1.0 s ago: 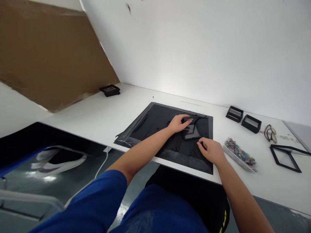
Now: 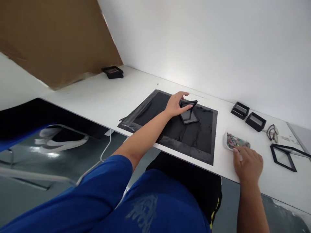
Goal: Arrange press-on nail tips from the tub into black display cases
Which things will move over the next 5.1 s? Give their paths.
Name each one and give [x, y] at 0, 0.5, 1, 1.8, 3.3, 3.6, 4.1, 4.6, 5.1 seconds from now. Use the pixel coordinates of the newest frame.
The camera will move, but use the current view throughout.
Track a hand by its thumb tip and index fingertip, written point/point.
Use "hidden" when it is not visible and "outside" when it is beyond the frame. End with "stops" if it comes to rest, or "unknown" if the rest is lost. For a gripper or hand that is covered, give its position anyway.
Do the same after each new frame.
clear plastic tub of nail tips: [237, 144] [211, 137] [209, 138] [209, 134] [209, 131] [209, 132] [212, 139] [216, 136] [217, 135]
left hand: [191, 105]/[188, 95] [208, 143]/[206, 142] [207, 142]/[198, 141] [204, 133]/[208, 128] [208, 136]/[211, 137] [205, 132]/[209, 138] [205, 133]/[210, 137] [205, 129]/[207, 132] [203, 121]/[212, 119]
right hand: [235, 150]/[236, 148] [205, 153]/[205, 144] [217, 139]/[217, 139] [219, 139]/[218, 129] [209, 142]/[211, 140] [210, 142]/[211, 140] [215, 133]/[219, 133] [218, 130]/[222, 131] [219, 130]/[222, 130]

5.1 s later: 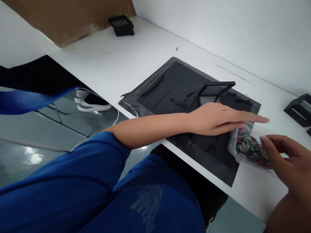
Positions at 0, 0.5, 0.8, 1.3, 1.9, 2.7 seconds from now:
left hand: [241, 127]/[260, 126] [244, 138]/[243, 141] [244, 140]/[243, 141] [246, 123]/[236, 132] [227, 125]/[214, 127] [221, 119]/[206, 120]
right hand: [261, 142]/[263, 140] [259, 141]/[260, 140] [256, 142]/[258, 139] [255, 144]/[257, 139] stops

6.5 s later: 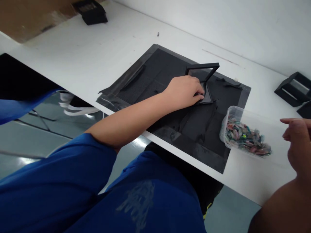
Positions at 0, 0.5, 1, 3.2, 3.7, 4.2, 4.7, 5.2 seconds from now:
silvery gray nail tip: hidden hidden hidden [279, 153] [245, 166] [249, 164] [249, 159] [247, 158]
left hand: [201, 96]/[201, 95] [207, 95]/[207, 95] [228, 133]/[233, 123] [233, 139]/[241, 129] [227, 171]/[241, 168] [235, 170]/[244, 160] [237, 161]/[240, 164] [241, 163]/[239, 162]

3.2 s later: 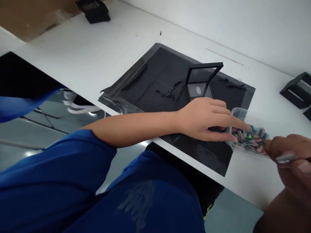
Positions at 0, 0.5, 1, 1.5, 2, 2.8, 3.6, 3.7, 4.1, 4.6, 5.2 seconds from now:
clear plastic tub of nail tips: [250, 136] [250, 136] [250, 136] [250, 136] [250, 136] [250, 136] [250, 136] [250, 136] [250, 130] [256, 131] [273, 135]
silvery gray nail tip: [286, 158] [249, 170] [253, 168] [254, 164] [252, 163] [247, 164] [246, 165] [245, 165] [243, 155] [242, 152] [235, 164]
left hand: [237, 142]/[245, 131] [229, 175]/[245, 172] [238, 174]/[247, 164] [241, 165]/[244, 168] [246, 168]/[243, 166] [243, 170]/[244, 166] [233, 172]/[241, 166] [232, 170]/[240, 166] [235, 162]/[238, 156] [231, 155]/[237, 153] [223, 166]/[226, 165]
right hand: [281, 161]/[280, 159] [252, 173]/[248, 171] [253, 172]/[250, 170] [250, 168]/[250, 165] [246, 166]/[246, 159] [248, 164]/[244, 163] [244, 163]/[241, 164] [244, 163]/[240, 163] [229, 153]/[230, 149] [239, 142]/[239, 136] [251, 131]/[259, 120]

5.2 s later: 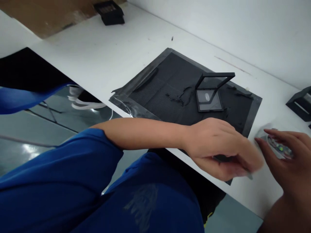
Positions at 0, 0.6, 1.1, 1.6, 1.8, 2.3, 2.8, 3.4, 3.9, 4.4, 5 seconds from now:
silvery gray nail tip: [250, 175] hidden hidden [239, 117] [215, 102] [212, 106] [209, 104] [208, 103] hidden hidden [203, 103]
left hand: [237, 176]/[240, 175] [247, 176]/[241, 173] [246, 175]/[226, 173] [203, 113]/[212, 103] [202, 114]/[204, 107] [202, 119]/[203, 114] [204, 116]/[207, 106] [203, 114]/[201, 107] [199, 111]/[199, 108] [199, 108]/[205, 100] [197, 104]/[200, 103]
right hand: [258, 140]/[267, 131] [247, 177]/[239, 162] [236, 171]/[237, 159] [236, 123]/[240, 110] [214, 106]/[215, 101] [214, 110]/[215, 104] [212, 107]/[212, 106] [211, 106]/[211, 106] [207, 108]/[206, 107] [207, 108]/[207, 105] [205, 107]/[206, 103]

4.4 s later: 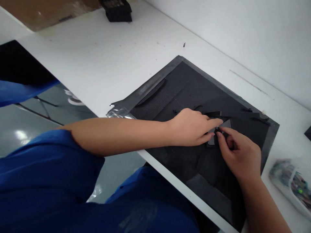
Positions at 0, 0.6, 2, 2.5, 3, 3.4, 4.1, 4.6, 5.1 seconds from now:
clear plastic tub of nail tips: [293, 184] [293, 184] [293, 184] [293, 184] [299, 187] [250, 171] [238, 170] [240, 173] [241, 172]
left hand: [212, 134]/[219, 123] [210, 128]/[213, 124] [209, 119]/[210, 121] [211, 126]/[214, 129] [216, 157]/[216, 156] [288, 214]/[279, 208] [266, 184]/[257, 181] [277, 205]/[269, 197] [241, 184]/[259, 190]
right hand: [221, 134]/[220, 129] [218, 133]/[218, 125] [222, 133]/[219, 126] [226, 141]/[223, 131] outside [294, 194]/[290, 202] [287, 195]/[280, 199] [288, 197]/[279, 199] [283, 196]/[275, 195]

